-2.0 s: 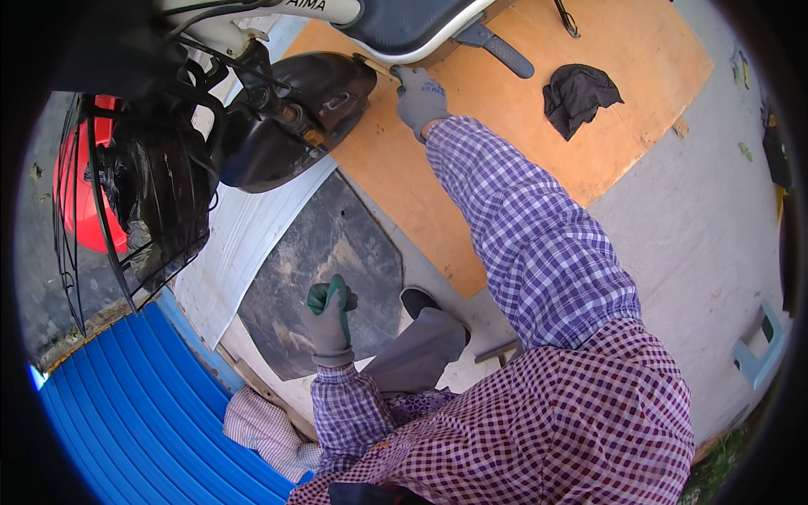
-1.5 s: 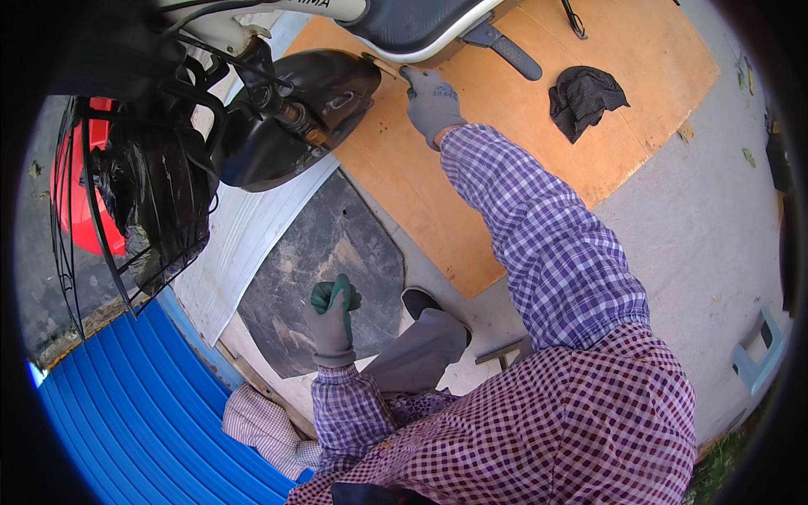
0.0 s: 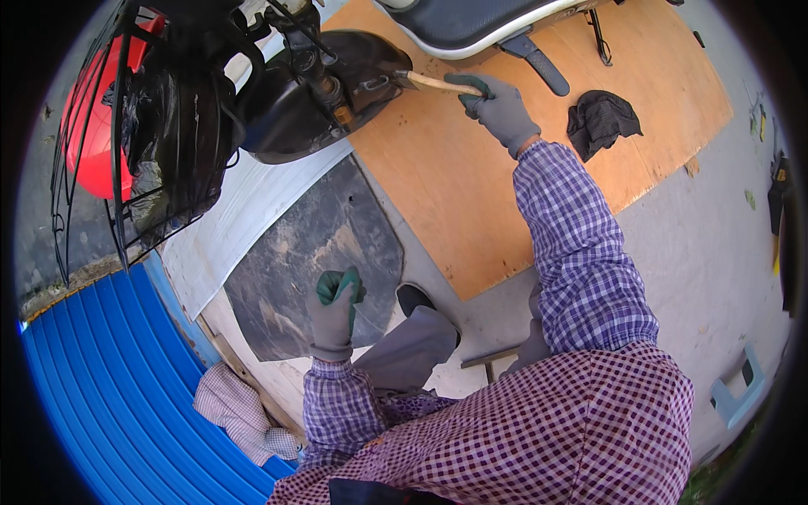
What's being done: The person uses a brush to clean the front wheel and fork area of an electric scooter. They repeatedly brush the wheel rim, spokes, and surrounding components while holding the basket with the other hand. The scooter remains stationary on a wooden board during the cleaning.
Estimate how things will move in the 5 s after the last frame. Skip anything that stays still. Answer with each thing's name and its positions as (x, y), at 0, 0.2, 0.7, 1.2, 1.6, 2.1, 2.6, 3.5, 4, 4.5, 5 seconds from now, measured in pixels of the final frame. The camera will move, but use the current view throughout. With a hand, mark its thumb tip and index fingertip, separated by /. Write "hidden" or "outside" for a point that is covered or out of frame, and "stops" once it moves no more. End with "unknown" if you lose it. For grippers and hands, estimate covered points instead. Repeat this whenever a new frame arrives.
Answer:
wooden-handled paintbrush: (432, 82) (422, 74) (420, 83) (438, 89) (395, 104) (371, 124) (374, 99) (394, 97) (388, 103) stops
left hand: (349, 277)/(352, 279) (348, 278)/(352, 279) (351, 280)/(353, 279) (352, 281)/(353, 279) (355, 277)/(357, 281) (362, 266)/(361, 277) (354, 273)/(353, 285) (361, 272)/(361, 282) stops
right hand: (466, 100)/(452, 79) (458, 87)/(438, 69) (453, 97)/(437, 79) (464, 107)/(468, 98) (419, 135)/(420, 117) (387, 134)/(396, 121) (389, 128)/(398, 114) (411, 127)/(415, 111) (403, 133)/(408, 114) stops

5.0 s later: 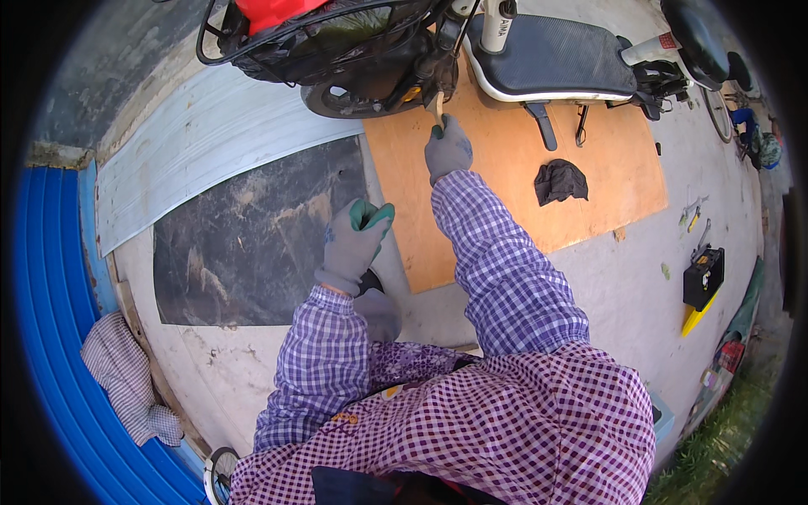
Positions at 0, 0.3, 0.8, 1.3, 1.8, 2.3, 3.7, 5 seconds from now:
wooden-handled paintbrush: (438, 105) (431, 108) (437, 105) (442, 102) (440, 100) (430, 112) (441, 122) (416, 115)
left hand: (392, 212)/(378, 225) (393, 212)/(379, 226) (391, 214)/(377, 225) (392, 216)/(378, 226) (384, 210)/(367, 223) (377, 207)/(361, 226) (391, 221)/(368, 238) (413, 219)/(388, 233)
right hand: (437, 128)/(445, 118) (429, 131)/(439, 124) (434, 126)/(442, 122) (439, 124)/(448, 118) (435, 121)/(443, 116) (429, 129)/(435, 127) (444, 142)/(433, 137) (427, 131)/(410, 126)

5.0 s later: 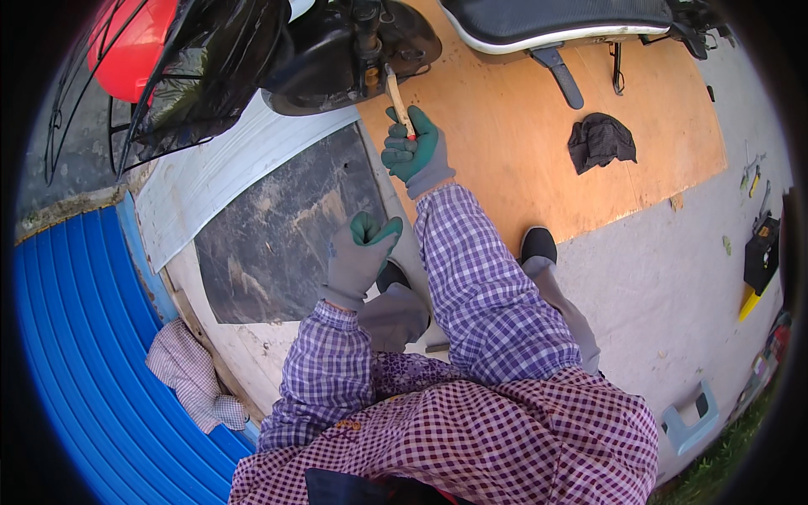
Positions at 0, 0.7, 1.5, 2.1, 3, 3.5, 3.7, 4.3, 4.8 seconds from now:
wooden-handled paintbrush: (395, 95) (406, 97) (407, 88) (389, 104) (396, 103) (438, 75) (439, 71) (449, 74) (443, 82)
left hand: (398, 227)/(372, 247) (401, 227)/(374, 246) (397, 231)/(372, 248) (395, 232)/(370, 249) (373, 231)/(367, 236) (379, 229)/(372, 235) (381, 228)/(374, 233) (386, 227)/(375, 237) (382, 233)/(374, 237)
right hand: (412, 110)/(391, 109) (412, 115)/(399, 120) (412, 107)/(405, 111) (407, 114)/(396, 123) (411, 118)/(404, 127) (454, 96)/(447, 104) (454, 87)/(451, 94) (462, 85)/(458, 92) (466, 104)/(459, 108)

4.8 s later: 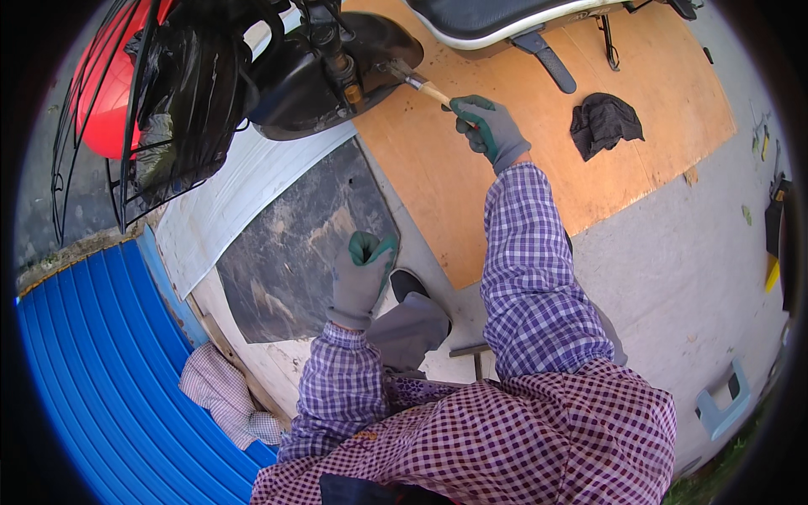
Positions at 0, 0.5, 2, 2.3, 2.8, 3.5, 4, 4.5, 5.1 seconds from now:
wooden-handled paintbrush: (427, 88) (428, 79) (420, 57) (429, 55) (397, 39) (436, 78) (434, 98) (417, 97) (386, 107)
right hand: (453, 107)/(449, 112) (448, 93)/(456, 86) (437, 85)/(452, 73) (452, 77)/(458, 68) (417, 56)/(424, 51) (457, 99)/(458, 97) (451, 119)/(446, 118) (417, 113)/(418, 115) (395, 116)/(399, 126)

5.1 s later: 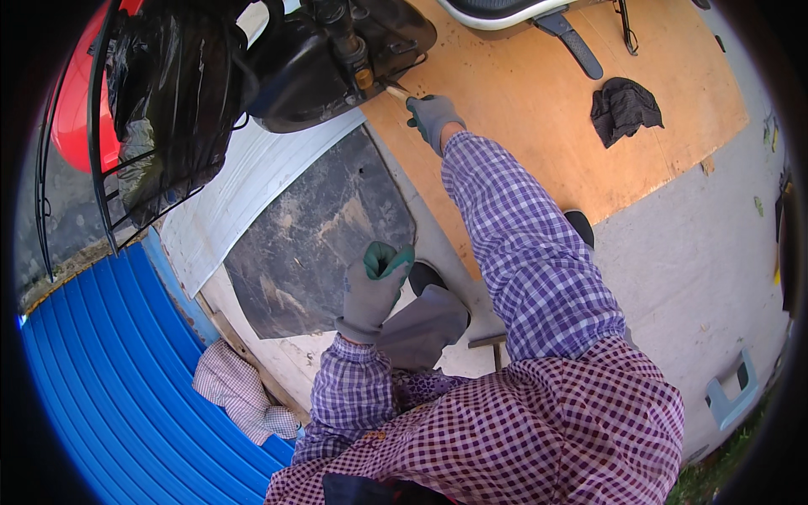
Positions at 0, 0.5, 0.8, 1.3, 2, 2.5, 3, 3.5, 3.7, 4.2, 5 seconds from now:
wooden-handled paintbrush: (396, 92) (394, 101) (390, 102) (397, 107) (391, 110) (390, 112) (391, 111) (401, 108) (407, 80) (398, 93) (389, 115)
left hand: (407, 259)/(398, 264) (411, 259)/(402, 264) (410, 263)/(401, 267) (407, 263)/(396, 271) (407, 257)/(397, 265) (407, 259)/(397, 266) (408, 260)/(399, 268) (406, 268)/(398, 272) (408, 269)/(397, 275) (414, 269)/(403, 280) (369, 245)/(367, 258)
right hand: (406, 102)/(411, 113) (412, 110)/(414, 122) (407, 113)/(410, 125) (410, 109)/(403, 127) (402, 124)/(400, 133) (397, 128)/(398, 134) (401, 126)/(403, 134) (422, 103)/(433, 105) (421, 90)/(431, 89) (408, 110)/(416, 118) (401, 132)/(402, 142)

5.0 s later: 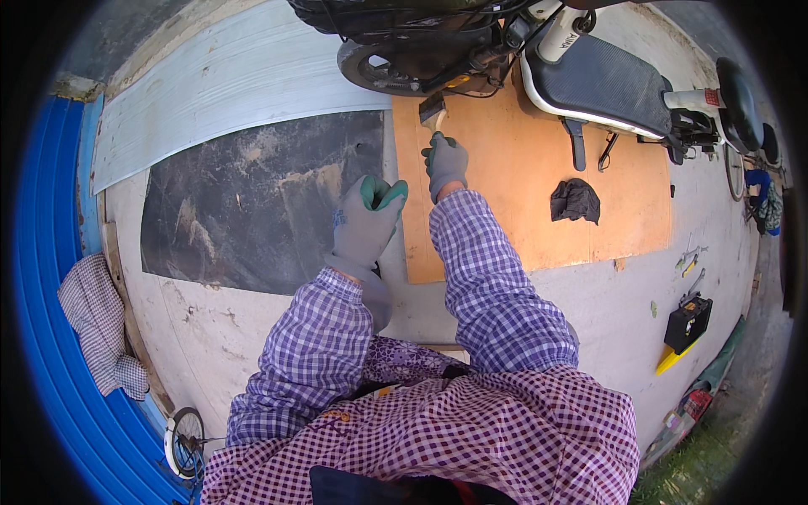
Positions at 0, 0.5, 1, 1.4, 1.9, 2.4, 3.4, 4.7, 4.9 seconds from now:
wooden-handled paintbrush: (434, 116) (458, 100) (502, 102) (463, 97) (452, 100) (441, 110) (426, 115) (418, 101) (421, 108)
left hand: (405, 191)/(388, 203) (406, 192)/(395, 200) (394, 187)/(387, 194) (398, 188)/(392, 193) (405, 196)/(397, 199) (410, 194)/(398, 197) stops
right hand: (435, 133)/(428, 140) (463, 119)/(456, 122) (511, 121)/(498, 120) (462, 115)/(461, 114) (448, 118)/(451, 119) (446, 125)/(453, 124) (437, 124)/(443, 119) (421, 105)/(414, 110) (427, 112)/(423, 119)

